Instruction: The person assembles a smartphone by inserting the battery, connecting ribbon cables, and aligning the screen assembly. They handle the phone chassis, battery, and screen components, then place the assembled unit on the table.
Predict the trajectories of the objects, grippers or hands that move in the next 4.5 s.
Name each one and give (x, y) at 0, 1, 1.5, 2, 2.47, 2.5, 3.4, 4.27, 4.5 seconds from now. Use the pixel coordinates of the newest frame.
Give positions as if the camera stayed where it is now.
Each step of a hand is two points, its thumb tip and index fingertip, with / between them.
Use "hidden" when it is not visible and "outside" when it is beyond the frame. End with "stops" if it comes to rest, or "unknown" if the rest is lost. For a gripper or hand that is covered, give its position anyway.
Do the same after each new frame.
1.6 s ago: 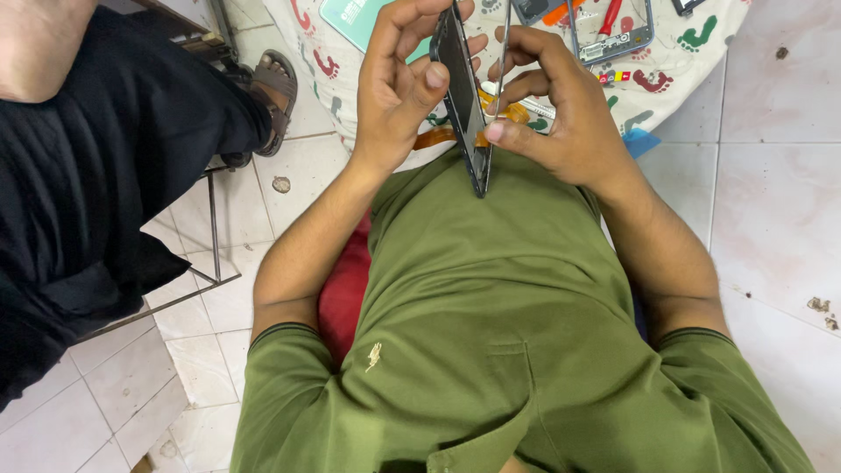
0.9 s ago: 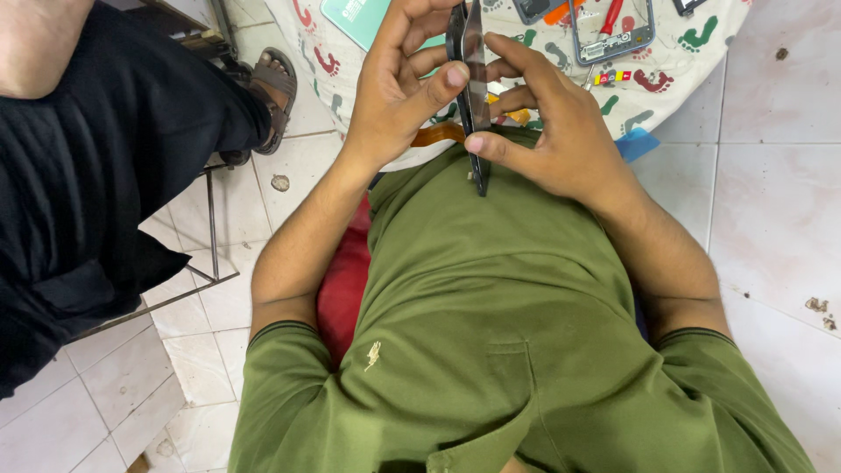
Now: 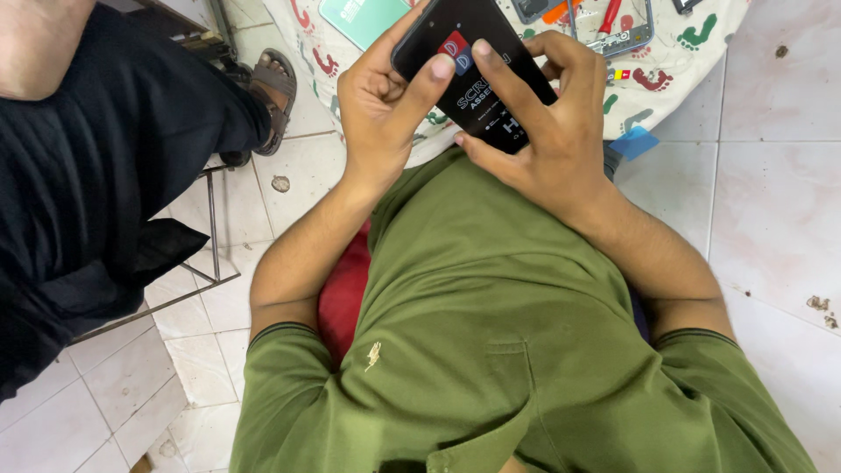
open smartphone chassis: (470, 72) (445, 140) (453, 149) (471, 162) (452, 149) (446, 146) (447, 85) (451, 121) (469, 132)
left hand: (439, 68)/(431, 11) (370, 130)/(341, 91) (388, 157)/(381, 117) (434, 186)/(418, 144) (401, 162)/(388, 120) (390, 156)/(379, 115) (350, 65)/(461, 11) (367, 154)/(501, 79) (398, 172)/(520, 93)
right hand: (466, 139)/(484, 56) (550, 199)/(551, 153) (540, 195)/(555, 164) (518, 185)/(567, 171) (505, 188)/(549, 164) (504, 189)/(544, 163) (493, 189)/(506, 178) (483, 162)/(490, 134) (496, 158)/(503, 135)

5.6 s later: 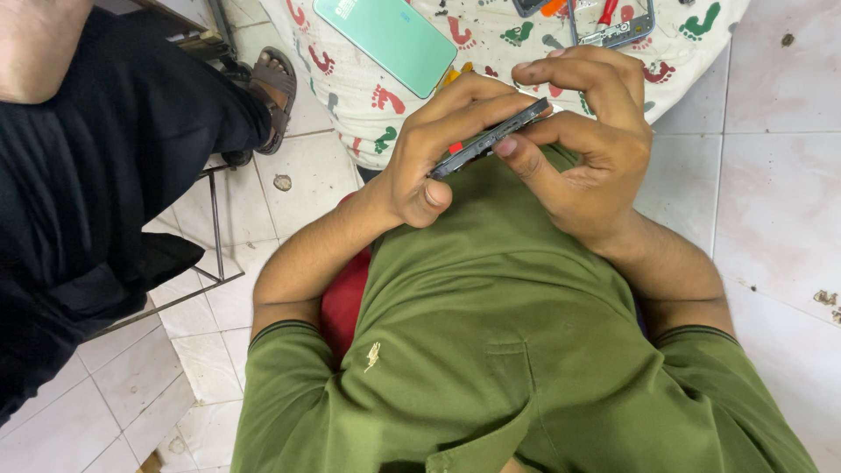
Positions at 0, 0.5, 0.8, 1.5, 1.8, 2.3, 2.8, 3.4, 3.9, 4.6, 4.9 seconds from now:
open smartphone chassis: (489, 139) (494, 143) (485, 144) (482, 148) (480, 134) (478, 130) (430, 93) (448, 95) (468, 68) (474, 67) (477, 70)
left hand: (433, 195)/(521, 101) (449, 176)/(521, 118) (436, 165)/(520, 119) (435, 172)/(517, 112) (434, 132)/(499, 77) (422, 113)/(504, 82) (312, 63)/(468, 30) (362, 72)/(475, 37) (498, 114)/(469, 51) (483, 96)/(476, 44) (488, 101)/(478, 57)
right hand: (494, 149)/(522, 139) (513, 137)/(532, 81) (510, 142)/(524, 97) (503, 141)/(522, 97) (507, 127)/(524, 69) (509, 124)/(533, 53) (462, 164)/(515, 27) (459, 148)/(492, 23) (471, 114)/(515, 39) (481, 125)/(512, 46) (505, 110)/(519, 72)

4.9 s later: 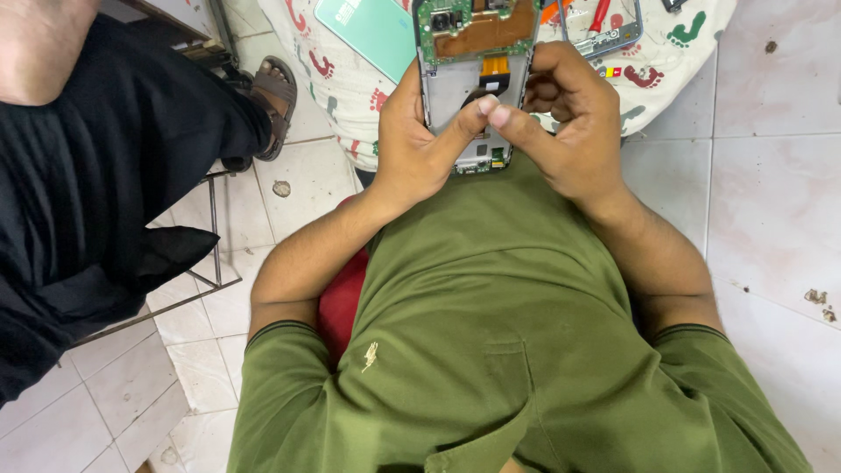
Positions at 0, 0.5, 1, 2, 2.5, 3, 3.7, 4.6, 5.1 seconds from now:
open smartphone chassis: (473, 76) (493, 91) (492, 88) (494, 95) (498, 97) (500, 103) (432, 68) (541, 131) (540, 138)
left hand: (484, 106)/(474, 64) (496, 117)/(487, 66) (494, 119)/(488, 69) (496, 124)/(488, 78) (499, 124)/(486, 73) (498, 130)/(486, 71) (435, 78)/(424, 44) (502, 140)/(500, 84) (490, 136)/(495, 108)
right hand: (500, 115)/(513, 78) (513, 98)/(516, 83) (521, 91)/(524, 99) (526, 91)/(532, 103) (514, 96)/(524, 102) (526, 94)/(527, 97) (479, 111)/(492, 50) (549, 128)/(606, 76) (537, 138)/(593, 93)

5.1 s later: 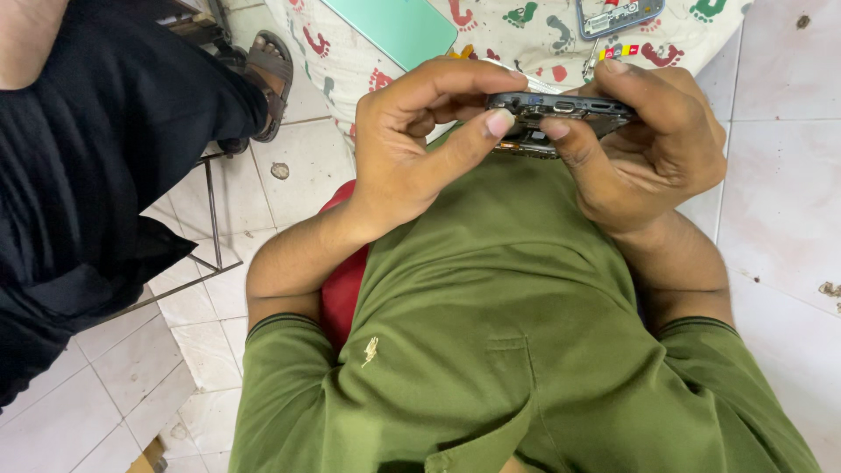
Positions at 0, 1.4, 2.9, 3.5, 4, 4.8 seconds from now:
open smartphone chassis: (552, 124) (535, 135) (534, 137) (533, 141) (551, 126) (541, 134)
left hand: (498, 121)/(504, 90) (491, 104)/(495, 68) (493, 115)/(496, 74) (494, 116)/(494, 89) (514, 132)/(507, 71) (522, 149)/(528, 101)
right hand: (548, 123)/(612, 73) (543, 118)/(593, 69) (544, 120)/(595, 79) (543, 127)/(591, 94) (575, 117)/(630, 76) (546, 125)/(577, 85)

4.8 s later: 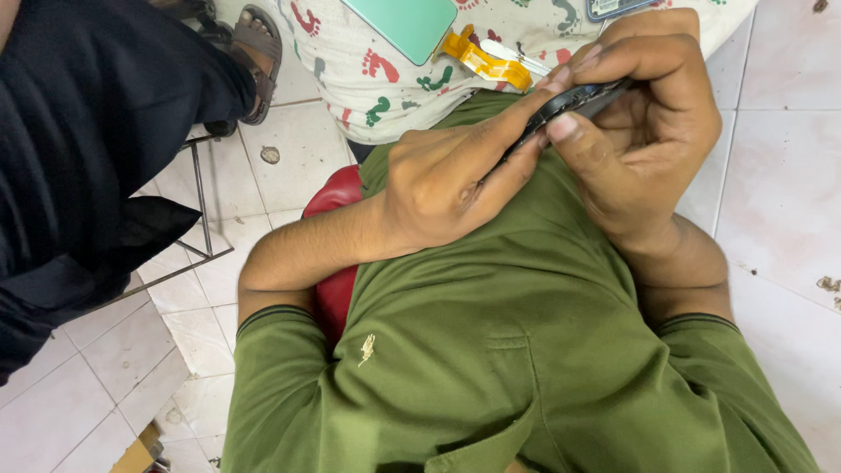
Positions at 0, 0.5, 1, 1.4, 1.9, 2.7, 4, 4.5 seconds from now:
open smartphone chassis: (555, 118) (563, 105) (555, 88) (567, 87) (565, 84) (572, 94) (524, 75) (518, 102)
left hand: (532, 135)/(543, 82) (537, 123)/(545, 66) (538, 90)/(535, 35) (548, 104)/(555, 48) (541, 103)/(543, 52) (549, 112)/(557, 65) (492, 1)/outside (491, 16)/outside
right hand: (561, 108)/(596, 64) (556, 95)/(590, 48) (553, 59)/(581, 19) (565, 78)/(588, 25) (562, 73)/(581, 24) (564, 91)/(576, 45) (557, 70)/outside (563, 72)/outside

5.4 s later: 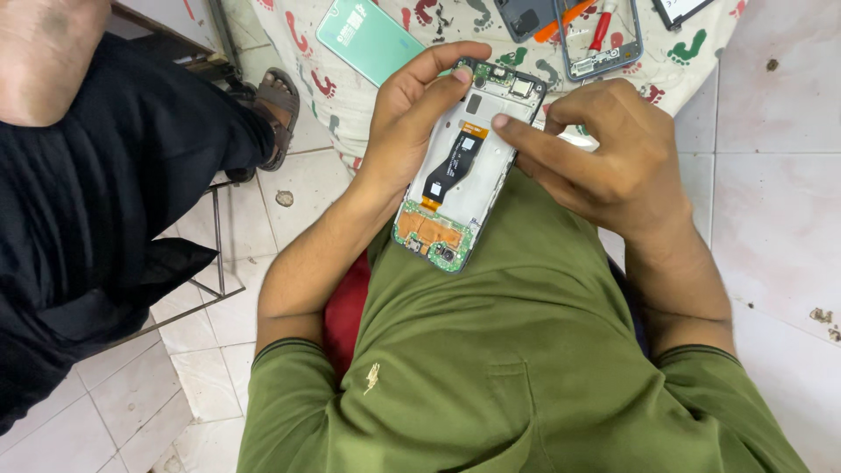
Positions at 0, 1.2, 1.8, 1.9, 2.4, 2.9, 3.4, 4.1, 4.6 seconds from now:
open smartphone chassis: (465, 166) (416, 93) (411, 95) (412, 92) (429, 89) (444, 107) (442, 114) (484, 109) (495, 124)
Tecno phone battery: (682, 9) outside outside outside (480, 120) (458, 139) (454, 144) (491, 133) (500, 140)
left hand: (465, 77)/(489, 52) (307, 40)/(450, 22) (298, 41)/(450, 26) (303, 40)/(449, 24) (334, 51)/(465, 42) (351, 63)/(466, 48) (345, 67)/(458, 54) (476, 128)/(470, 87) (481, 149)/(468, 120)
right hand: (516, 142)/(497, 122) (669, 19)/outside outside outside (505, 100)/(506, 50) (475, 116)/(479, 73) (460, 124)/(475, 80) (525, 112)/(546, 59) (531, 122)/(544, 90)

